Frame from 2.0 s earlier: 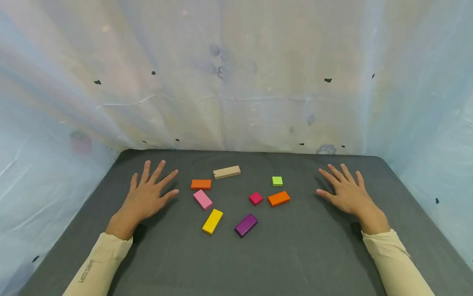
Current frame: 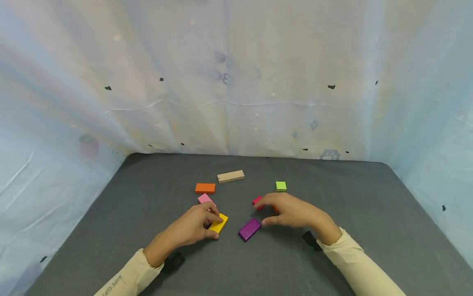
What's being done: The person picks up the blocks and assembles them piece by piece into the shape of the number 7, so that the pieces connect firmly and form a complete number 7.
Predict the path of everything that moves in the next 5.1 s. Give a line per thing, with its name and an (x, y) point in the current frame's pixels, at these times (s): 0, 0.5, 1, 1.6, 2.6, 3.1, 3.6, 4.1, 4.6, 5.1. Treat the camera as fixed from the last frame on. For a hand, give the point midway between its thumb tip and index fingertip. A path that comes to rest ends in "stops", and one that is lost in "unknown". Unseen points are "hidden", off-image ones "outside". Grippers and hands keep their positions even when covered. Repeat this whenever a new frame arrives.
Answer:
yellow rectangular block: (218, 224) (218, 225) (220, 227) (221, 229) (224, 232) (225, 233) (227, 233) (229, 234) stops
purple rectangular block: (250, 229) (250, 229) (249, 229) (251, 219) (255, 208) (258, 208) (260, 206) (262, 206) (260, 204) (262, 202)
small red square block: (258, 202) (258, 202) (257, 198) (258, 195) (258, 191) stops
left hand: (218, 232) (218, 232) (220, 235) (221, 238) (224, 241) (226, 242) stops
right hand: (256, 218) (250, 222) (248, 227) (249, 222) (252, 210) (256, 209) (258, 207) (260, 208) (259, 206) (259, 203)

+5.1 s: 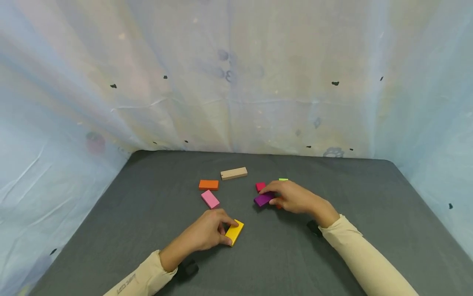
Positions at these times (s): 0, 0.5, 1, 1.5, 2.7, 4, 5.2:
purple rectangular block: (265, 199) (265, 198) (265, 198) (264, 200) (260, 202) (253, 212) (250, 216)
right hand: (262, 200) (262, 199) (261, 198) (260, 200) (257, 203) (250, 213) (245, 217)

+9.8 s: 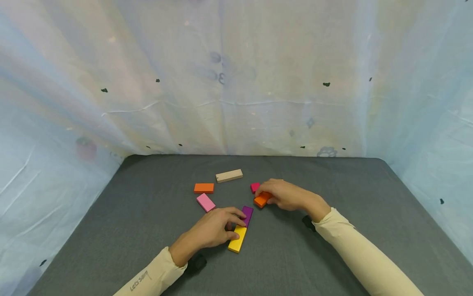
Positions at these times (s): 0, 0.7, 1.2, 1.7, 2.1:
orange rectangular block: (263, 199) (259, 197) (255, 196) (252, 196) (252, 199)
small red square block: (256, 187) (252, 185) (248, 182) stops
right hand: (258, 200) (254, 199) (251, 197) stops

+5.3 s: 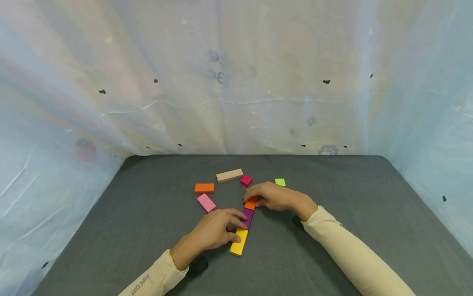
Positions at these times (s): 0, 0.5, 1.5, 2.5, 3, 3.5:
right hand: (246, 204) (246, 205) (247, 205) (240, 193) (243, 190) (240, 188)

